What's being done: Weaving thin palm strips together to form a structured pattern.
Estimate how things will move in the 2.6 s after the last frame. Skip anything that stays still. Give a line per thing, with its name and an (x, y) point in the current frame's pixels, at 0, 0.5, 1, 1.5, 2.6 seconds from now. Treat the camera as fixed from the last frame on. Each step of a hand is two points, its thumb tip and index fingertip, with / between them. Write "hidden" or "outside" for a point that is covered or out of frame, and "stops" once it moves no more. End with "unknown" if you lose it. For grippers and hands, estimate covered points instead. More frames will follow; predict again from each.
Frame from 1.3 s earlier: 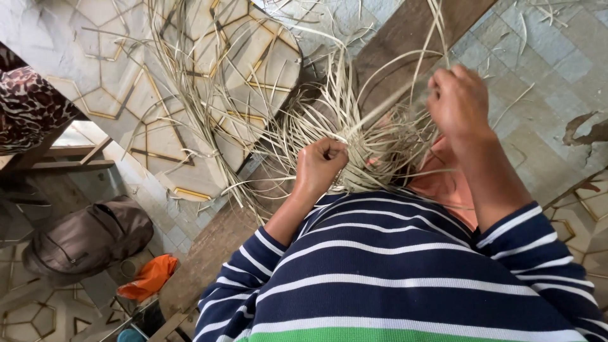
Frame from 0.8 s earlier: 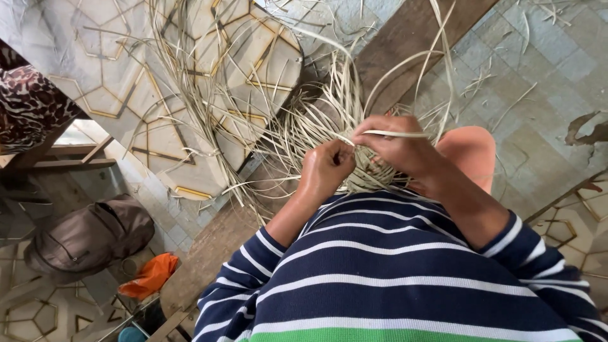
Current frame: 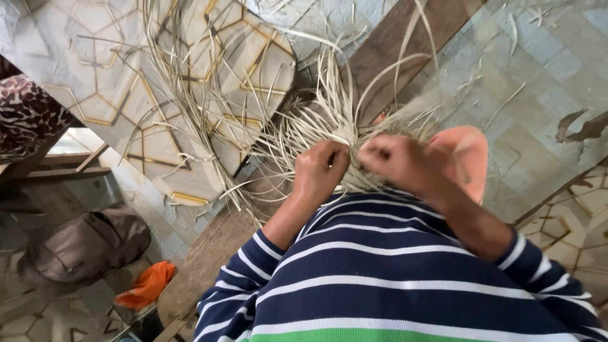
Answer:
left hand: (347, 154)/(347, 151) (351, 160)/(345, 162) (348, 151)/(345, 151) (344, 155)/(339, 158) (336, 153)/(331, 164)
right hand: (358, 158)/(365, 152) (371, 149)/(373, 149) (349, 152)/(348, 140) (352, 172)/(353, 169) (348, 150)/(347, 148)

